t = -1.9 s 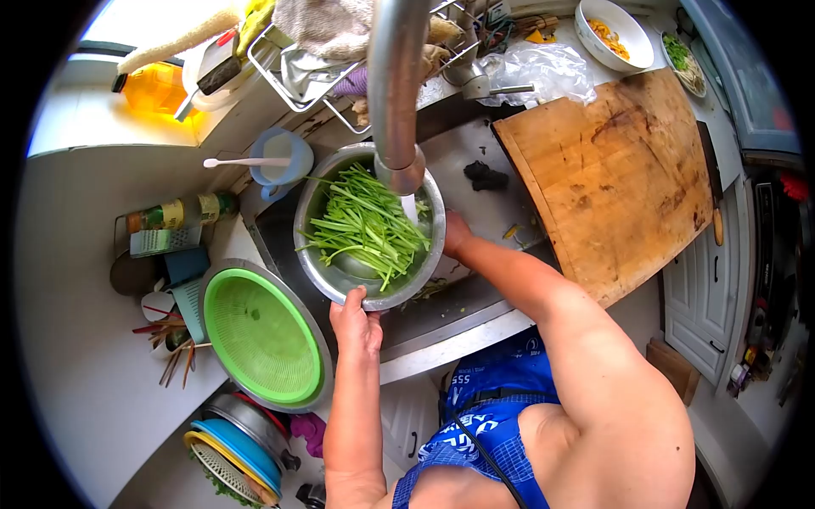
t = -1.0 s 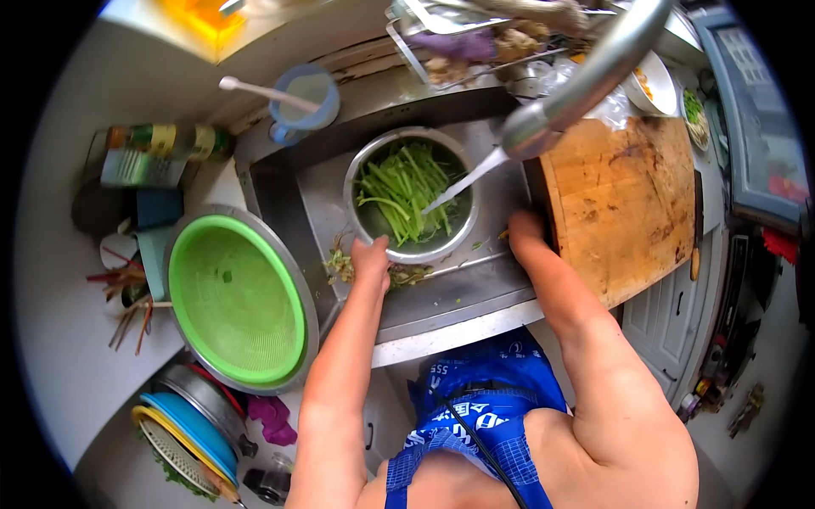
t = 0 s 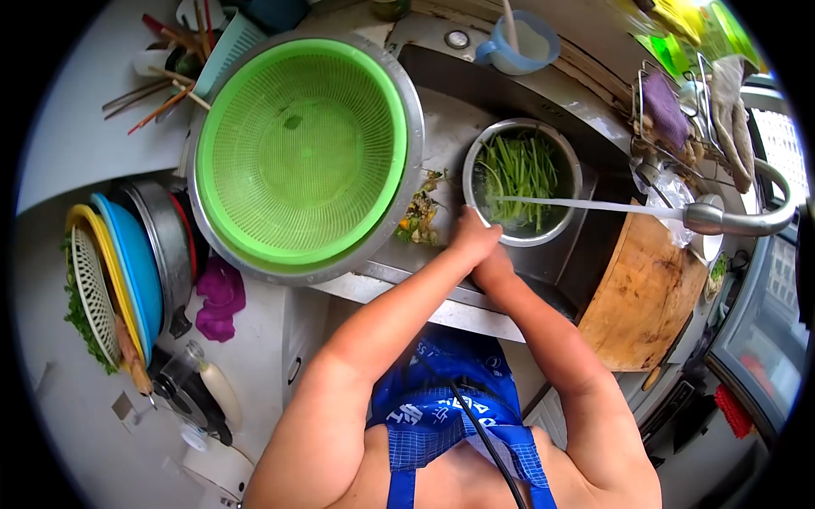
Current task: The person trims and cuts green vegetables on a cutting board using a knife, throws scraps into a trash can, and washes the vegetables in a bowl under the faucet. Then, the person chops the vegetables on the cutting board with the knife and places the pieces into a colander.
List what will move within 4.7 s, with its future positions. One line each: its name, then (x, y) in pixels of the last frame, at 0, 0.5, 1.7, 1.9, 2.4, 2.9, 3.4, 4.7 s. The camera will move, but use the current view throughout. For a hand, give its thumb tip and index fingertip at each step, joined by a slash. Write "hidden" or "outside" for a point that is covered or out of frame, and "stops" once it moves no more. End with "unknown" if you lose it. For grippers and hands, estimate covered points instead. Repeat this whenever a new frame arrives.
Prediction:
dark scrubbing cloth: hidden (453, 179) (447, 115) (447, 115) (447, 115) hidden hidden hidden
left hand: (493, 222)/(475, 211) (465, 254)/(459, 220) (457, 325)/(458, 308) unknown
right hand: (458, 247)/(462, 237) (443, 220)/(451, 206) (570, 196)/(565, 186) (572, 198)/(564, 182) (672, 206)/(674, 200) (633, 227)/(634, 216) (361, 360)/(354, 352) (387, 438)/(384, 432)

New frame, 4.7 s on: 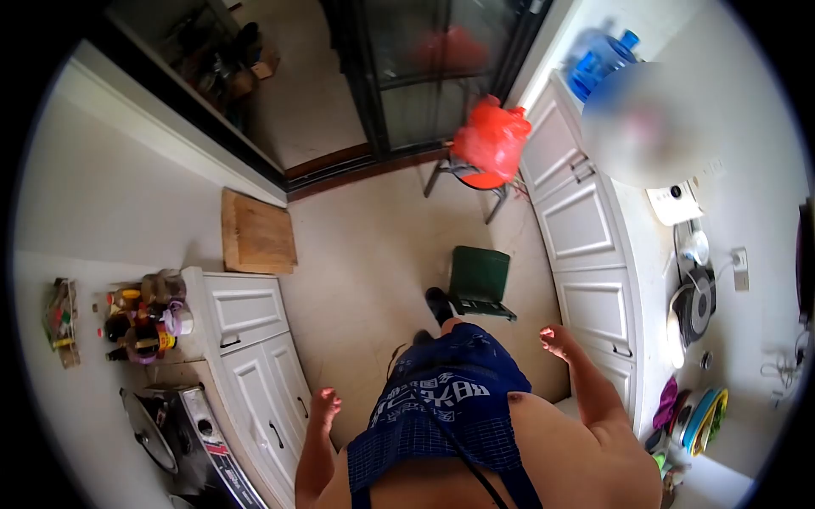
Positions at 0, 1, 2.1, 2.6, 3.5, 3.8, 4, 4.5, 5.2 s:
left hand: (332, 390)/(332, 388) (286, 296)/(287, 300) (231, 104)/(231, 109) (231, 74)/(230, 77) (237, 42)/(236, 44) outside/(257, 0) outside stops
right hand: (538, 335)/(539, 333) (347, 155)/(352, 158) (260, 51)/(267, 57) (277, 10)/(281, 14) outside outside outside (371, 12)/(371, 13) (378, 7)/(379, 10)

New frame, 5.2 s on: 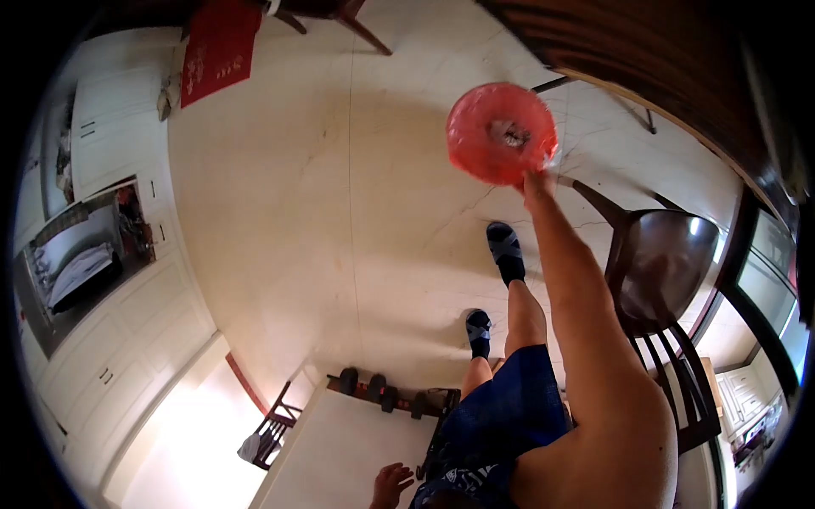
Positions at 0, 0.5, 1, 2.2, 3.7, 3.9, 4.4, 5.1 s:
red trash can with plastic liner: (502, 134) (506, 337) (581, 428) (705, 453) (762, 387) (777, 367) hidden (795, 258)
left hand: (392, 468)/(396, 464) (382, 444)/(379, 440) (403, 418)/(404, 410) (751, 345)/(749, 337) (793, 327)/(793, 322) unknown
right hand: (523, 162)/(525, 161) (522, 342)/(523, 334) (580, 421)/(582, 416) (681, 456)/(681, 452) (750, 390)/(748, 389) (766, 372)/(765, 370) (793, 334)/(792, 332) (788, 268)/(787, 266)

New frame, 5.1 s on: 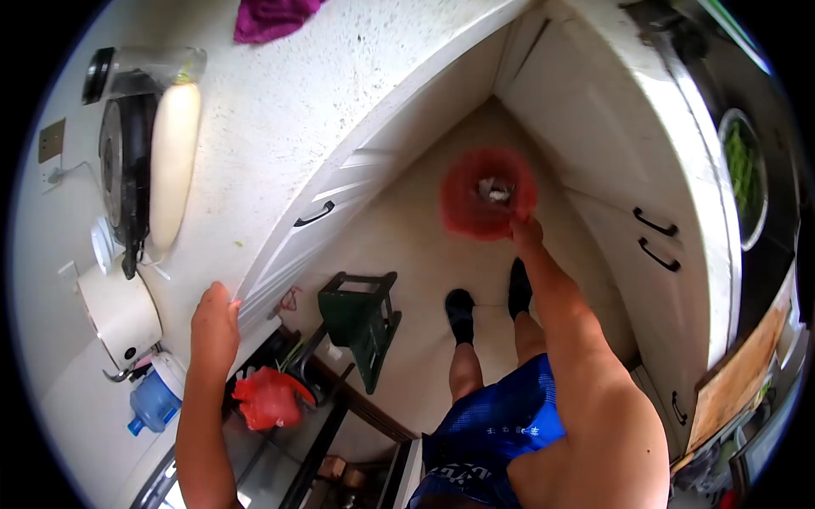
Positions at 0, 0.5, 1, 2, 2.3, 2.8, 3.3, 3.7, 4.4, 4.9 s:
clump of vegetable scraps: hidden hidden (686, 83) (644, 117) (634, 125) (634, 119) (635, 112) (741, 130) (492, 169) hidden
red trash can with plastic liner: (489, 192) (468, 175) stops
left hand: (234, 300)/(221, 296) (234, 304)/(221, 300) (248, 281)/(234, 276) (383, 422)/(385, 422) (404, 427)/(402, 423) (431, 451)/(425, 445) (411, 427)/(409, 422) (382, 405)/(383, 401) (384, 446)/(385, 442) (384, 444)/(389, 441)
right hand: (510, 219)/(513, 211) (482, 232)/(482, 235) (585, 315)/(577, 298) (622, 102)/(626, 67) (624, 100)/(641, 83) (595, 57)/(588, 48) (619, 75)/(600, 71) (733, 102)/(710, 80) (475, 158)/(475, 139) (457, 143)/(463, 135)

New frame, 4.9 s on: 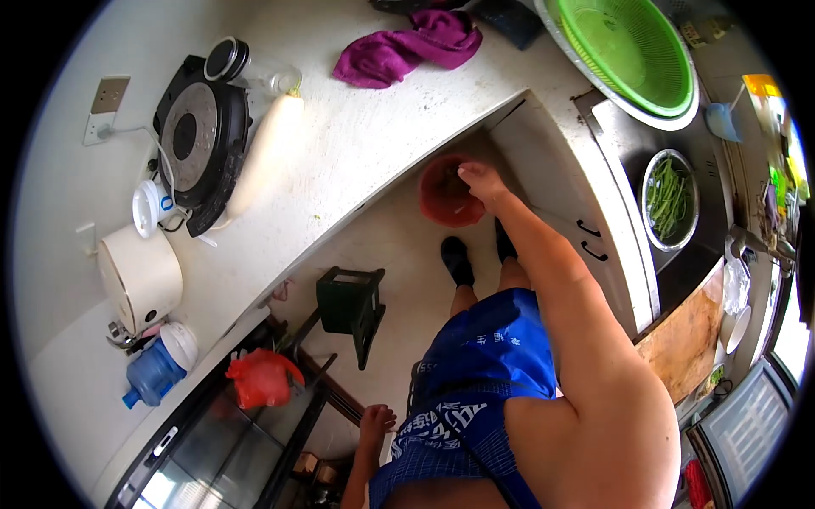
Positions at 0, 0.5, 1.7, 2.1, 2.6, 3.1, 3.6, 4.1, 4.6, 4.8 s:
left hand: (382, 405)/(384, 405) (386, 368)/(387, 368) (464, 339)/(463, 354) (452, 344)/(447, 348) (446, 352)/(440, 352) (428, 350)/(423, 349) (380, 373)/(380, 373) (374, 399)/(375, 398) (376, 363)/(377, 362) (384, 334)/(385, 332)
right hand: (457, 170)/(461, 164) (567, 164)/(537, 170) (577, 164)/(573, 154) (570, 136)/(563, 127) (590, 128)/(581, 126) (591, 124)/(578, 120) (566, 149)/(568, 143) (484, 149)/(467, 164) (598, 179)/(520, 169) (683, 232)/(636, 211)

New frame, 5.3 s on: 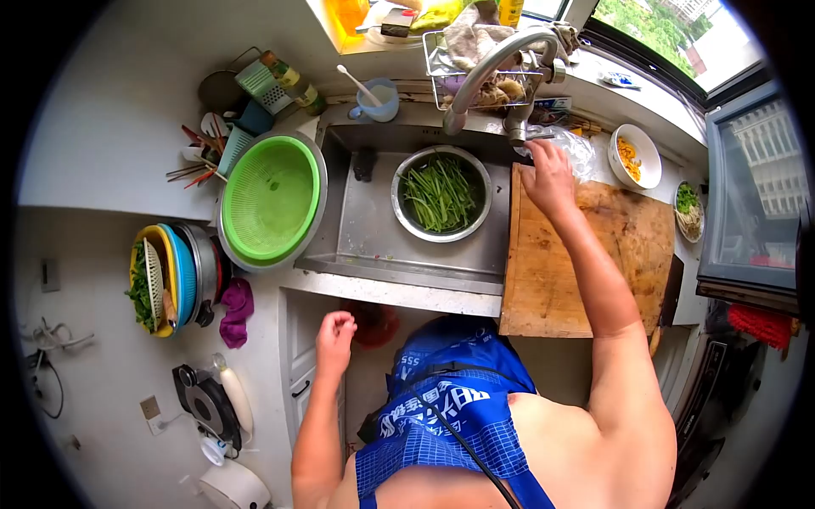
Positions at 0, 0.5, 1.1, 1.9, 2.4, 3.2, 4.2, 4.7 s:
steel bowl: (441, 193) (441, 194) (403, 220) (411, 214) stops
bunch of green vegetable stalks: (439, 195) (438, 197) (400, 222) (408, 212) (408, 213) (408, 209) (411, 211) (402, 189)
left hand: (349, 320)/(349, 316) (406, 212)/(395, 209) (366, 229)/(364, 226) (369, 226)/(361, 214) (406, 202)/(397, 203) (406, 209)/(396, 213) (402, 211)/(396, 210) (399, 198)/(389, 190)
right hand: (522, 168)/(527, 143) (536, 155)/(535, 137) (429, 193)/(424, 194) (440, 188)/(439, 189) (411, 221)/(419, 204) (407, 229)/(431, 194) (420, 221)/(439, 193) (400, 210)/(412, 184)

